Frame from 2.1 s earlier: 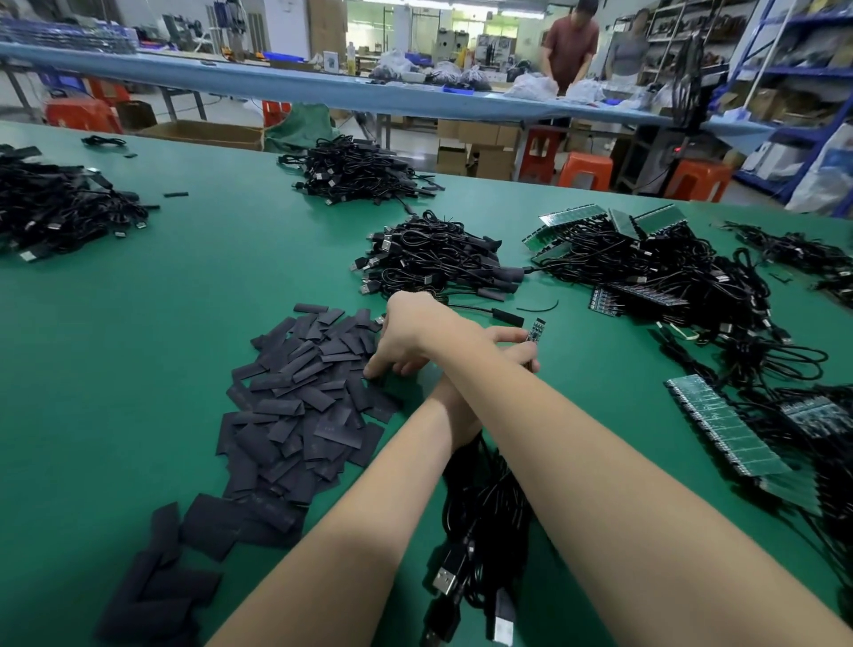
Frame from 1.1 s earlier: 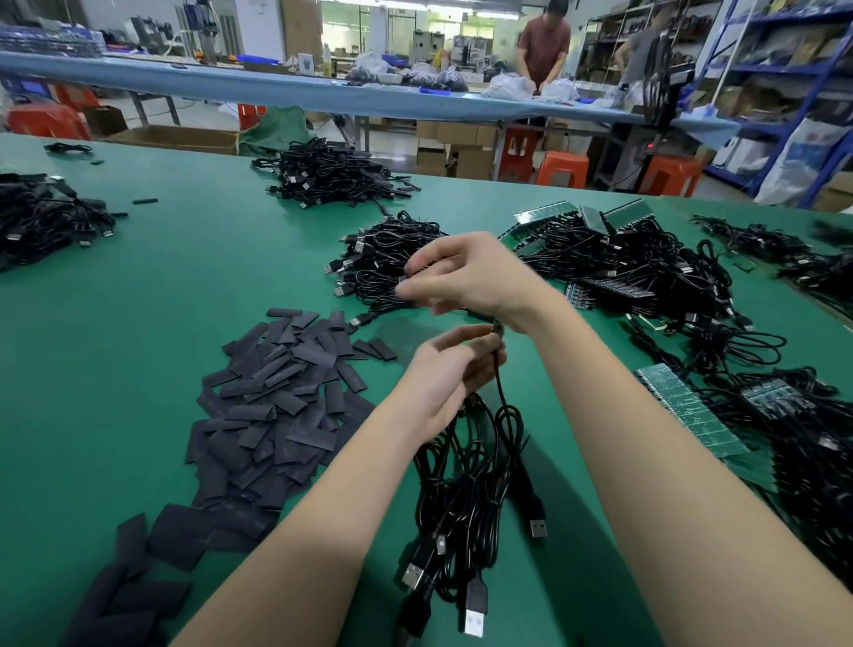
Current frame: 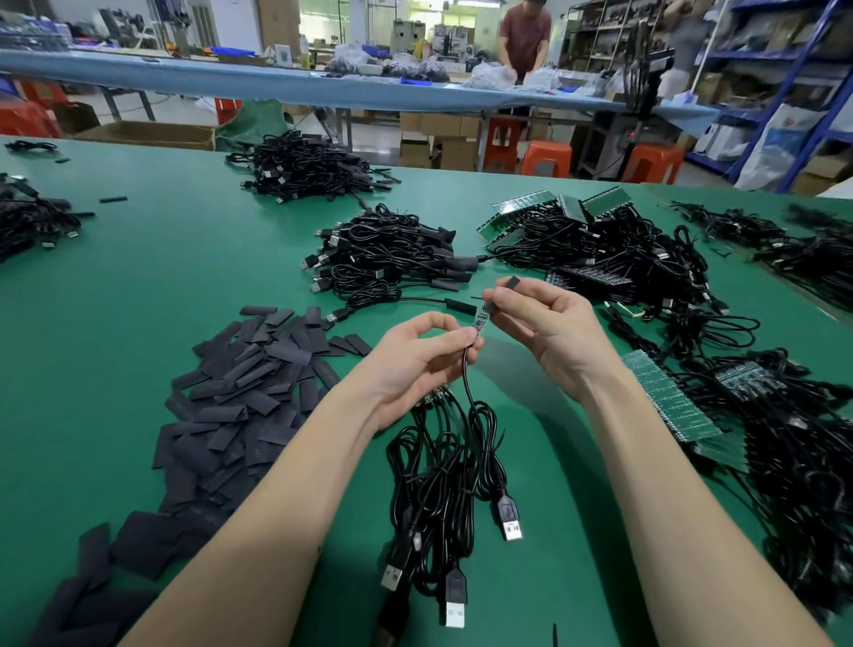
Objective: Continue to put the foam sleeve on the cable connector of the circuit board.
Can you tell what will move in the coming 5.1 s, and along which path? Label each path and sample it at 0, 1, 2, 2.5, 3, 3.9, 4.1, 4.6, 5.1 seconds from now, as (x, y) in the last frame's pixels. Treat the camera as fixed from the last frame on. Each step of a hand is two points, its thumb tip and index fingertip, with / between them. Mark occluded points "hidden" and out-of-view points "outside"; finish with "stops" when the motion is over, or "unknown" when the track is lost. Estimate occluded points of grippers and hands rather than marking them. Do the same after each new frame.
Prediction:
black USB cable with small circuit board: (484, 434) (479, 438) (473, 427) (475, 422) (474, 419) (449, 310) (429, 241) hidden hidden
dark grey foam sleeve: (500, 295) (489, 313) (494, 317) (487, 318) (484, 318) (465, 222) (477, 200) hidden hidden
left hand: (476, 336)/(460, 329) (474, 336)/(459, 333) (485, 346)/(472, 334) (480, 346)/(469, 332) (479, 340)/(467, 331) (472, 293)/(462, 273) (438, 244)/(443, 228) (415, 283)/(404, 279) (406, 291)/(396, 283)
right hand: (497, 297)/(493, 288) (484, 319)/(480, 307) (490, 313)/(480, 317) (486, 312)/(485, 288) (483, 309)/(483, 286) (521, 293)/(528, 299) (504, 306)/(506, 306) (494, 313)/(489, 316) (490, 319)/(483, 321)

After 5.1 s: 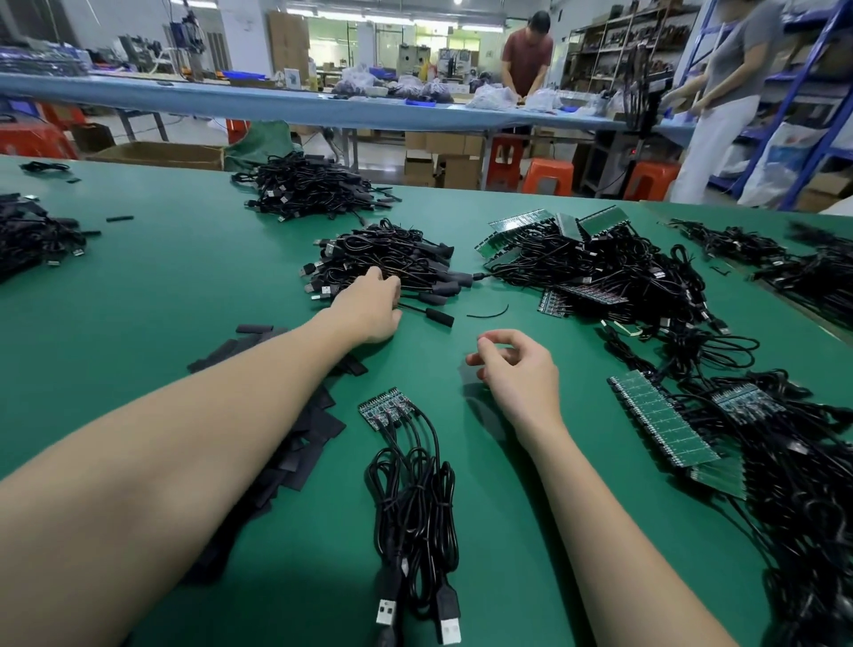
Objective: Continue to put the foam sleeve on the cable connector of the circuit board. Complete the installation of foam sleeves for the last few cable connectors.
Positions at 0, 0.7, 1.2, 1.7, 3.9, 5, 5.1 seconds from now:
black USB cable with small circuit board: hidden (451, 506) (483, 465) (476, 478) (462, 464) stops
bunch of black USB cables on circuit board strip: (411, 504) (408, 513) (421, 468) (414, 477) stops
dark grey foam sleeve: hidden hidden hidden hidden (358, 290) (458, 331) (453, 334)
left hand: (401, 309)/(392, 301) (414, 316)/(412, 326) (440, 344)/(443, 334) (438, 353)/(447, 343) (438, 356)/(435, 348) stops
right hand: (484, 337)/(477, 339) (418, 401)/(423, 405) (449, 338)/(445, 338) (439, 347)/(436, 351) (347, 291)/(361, 277) (455, 342)/(464, 336) (447, 347)/(463, 341)

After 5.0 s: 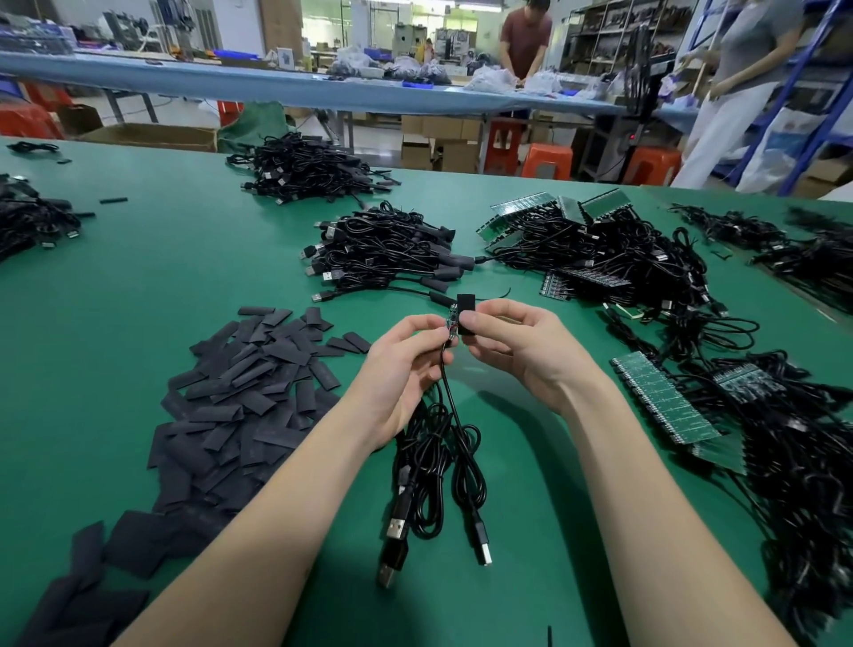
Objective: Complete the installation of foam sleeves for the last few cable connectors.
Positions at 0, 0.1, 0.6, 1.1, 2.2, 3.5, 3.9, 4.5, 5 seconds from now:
dark grey foam sleeve: (465, 311) (459, 314) (468, 327) (503, 298) (502, 313) (485, 319) (481, 323) (470, 317) (473, 317)
left hand: (448, 333)/(446, 325) (448, 334)/(441, 327) (450, 334)/(447, 330) (458, 337)/(446, 332) (455, 360)/(450, 335) (462, 354)/(459, 342) stops
right hand: (462, 321)/(471, 315) (453, 327)/(470, 321) (456, 339)/(471, 330) (495, 303)/(503, 288) (490, 330)/(499, 306) (475, 325)/(473, 314) (474, 330)/(469, 321) (471, 318)/(466, 292) (471, 319)/(470, 294)

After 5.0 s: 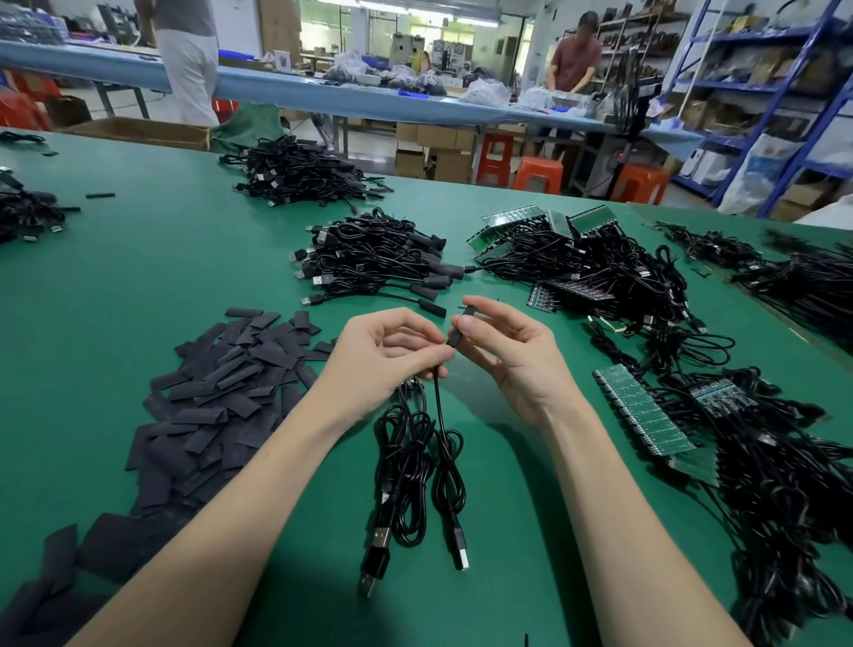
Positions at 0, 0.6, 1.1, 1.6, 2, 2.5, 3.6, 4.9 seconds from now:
black USB cable with small circuit board: (446, 451) (446, 451) (457, 420) (424, 282) hidden hidden hidden hidden
black USB cable with small circuit board: hidden hidden hidden hidden hidden hidden (432, 437) (432, 459)
bunch of black USB cables on circuit board strip: (403, 467) (403, 467) (403, 467) (403, 467) (403, 467) (406, 462) (404, 439) (407, 453)
dark grey foam sleeve: (461, 326) (458, 329) (484, 311) (500, 210) hidden hidden hidden hidden
left hand: (450, 357)/(442, 346) (447, 357)/(439, 346) (472, 382)/(467, 370) (459, 242)/(475, 252) (394, 280)/(399, 264) (415, 276)/(401, 278) (430, 326)/(439, 318) (444, 354)/(435, 340)
right hand: (459, 328)/(459, 303) (458, 325)/(453, 308) (484, 301)/(491, 282) (479, 317)/(471, 323) (471, 324)/(465, 328) (421, 367)/(429, 370) (435, 323)/(431, 329) (425, 286)/(431, 283)

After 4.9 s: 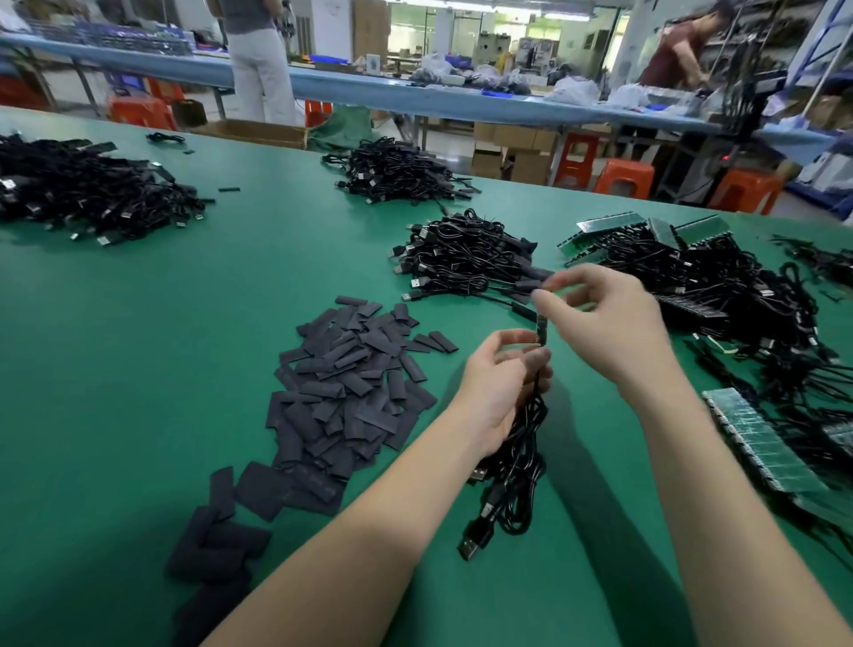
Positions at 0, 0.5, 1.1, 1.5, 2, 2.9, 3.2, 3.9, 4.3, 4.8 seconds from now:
bunch of black USB cables on circuit board strip: (504, 451) (502, 447) (501, 443) (499, 443) (501, 443) (497, 444) (497, 447) (493, 442) stops
dark grey foam sleeve: hidden hidden (583, 301) (590, 317) (595, 318) (591, 338) (600, 348) (580, 343) stops
right hand: (537, 291)/(542, 289) (390, 336)/(391, 323) (575, 295)/(574, 285) (592, 315)/(589, 309) (593, 315)/(594, 309) (600, 331)/(590, 325) (613, 350)/(594, 330) (582, 343)/(575, 327) (572, 342)/(566, 331) (570, 340)/(562, 335)

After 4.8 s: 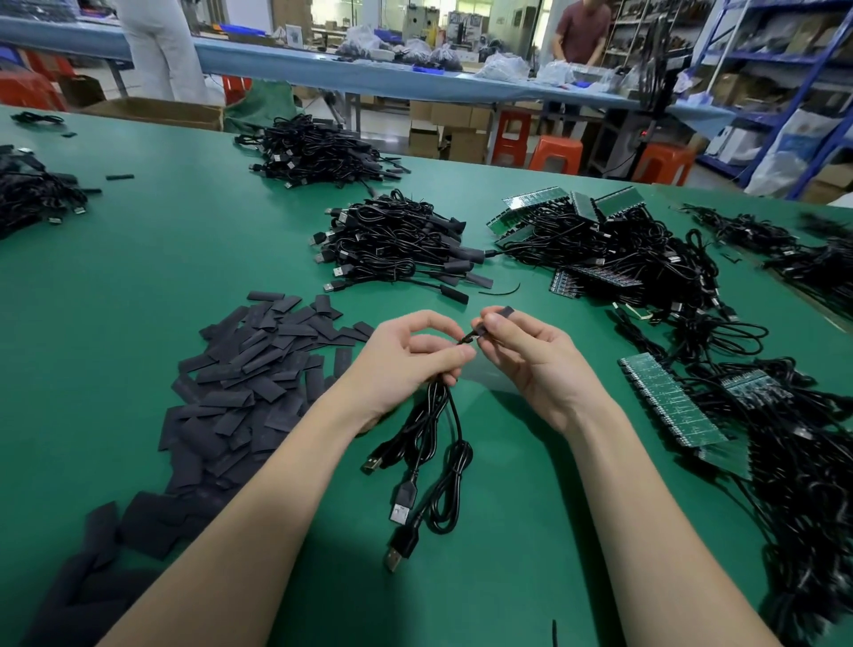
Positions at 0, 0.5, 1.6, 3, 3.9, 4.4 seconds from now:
bunch of black USB cables on circuit board strip: (416, 430) (416, 431) (422, 417) (420, 409) (422, 402) (408, 438)
black USB cable with small circuit board: hidden hidden hidden (455, 473) (466, 513) (460, 516)
dark grey foam sleeve: (493, 321) (495, 322) (489, 298) hidden hidden hidden
left hand: (471, 352)/(462, 342) (468, 348)/(469, 345) (464, 335)/(458, 333) (463, 338)/(458, 338) (476, 320)/(472, 354) (455, 340)/(452, 337)
right hand: (489, 320)/(482, 315) (490, 322)/(484, 318) (487, 296)/(489, 283) (444, 357)/(462, 343) (457, 323)/(465, 321) (401, 289)/(400, 291)

